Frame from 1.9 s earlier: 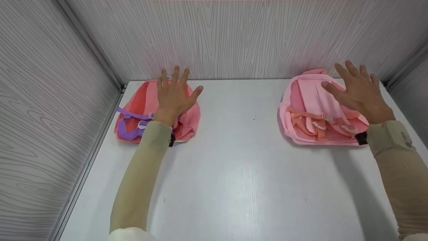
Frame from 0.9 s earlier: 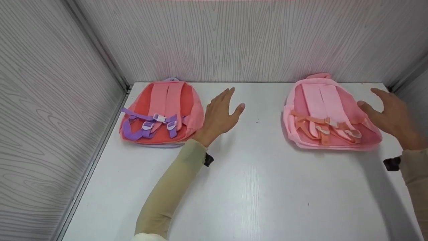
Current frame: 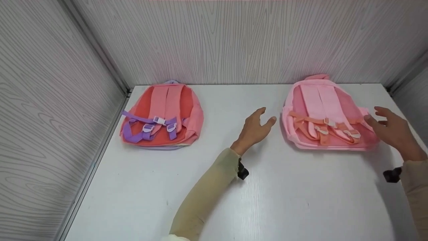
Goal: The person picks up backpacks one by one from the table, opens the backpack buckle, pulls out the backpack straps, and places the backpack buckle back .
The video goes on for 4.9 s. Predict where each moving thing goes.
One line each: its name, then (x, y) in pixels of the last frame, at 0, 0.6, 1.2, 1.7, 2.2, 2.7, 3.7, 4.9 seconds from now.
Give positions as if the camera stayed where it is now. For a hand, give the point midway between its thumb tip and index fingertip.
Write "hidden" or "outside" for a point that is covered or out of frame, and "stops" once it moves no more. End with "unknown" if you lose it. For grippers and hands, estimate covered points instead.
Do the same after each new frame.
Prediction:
light pink backpack with orange straps: (327, 116) (326, 115) (327, 116) (324, 117) (318, 119) (309, 120) (288, 122) (265, 127)
left hand: (267, 109) (286, 119) (289, 122) (287, 124) (282, 125) (272, 126) (251, 128) (227, 134)
right hand: (369, 108) (372, 117) (372, 118) (366, 120) (357, 122) (347, 123) (327, 126) (299, 134)

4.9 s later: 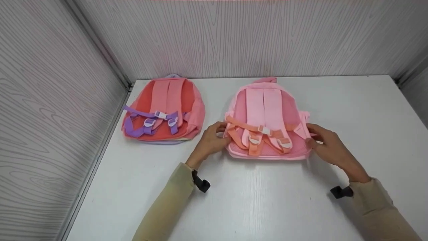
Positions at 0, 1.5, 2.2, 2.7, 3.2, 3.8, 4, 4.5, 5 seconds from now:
light pink backpack with orange straps: (266, 121) (255, 124) stops
left hand: (228, 128) (212, 125) (223, 124) (233, 123) (241, 125) (248, 127) stops
right hand: (301, 128) (296, 128) (286, 124) (274, 125) (262, 128) (253, 131) stops

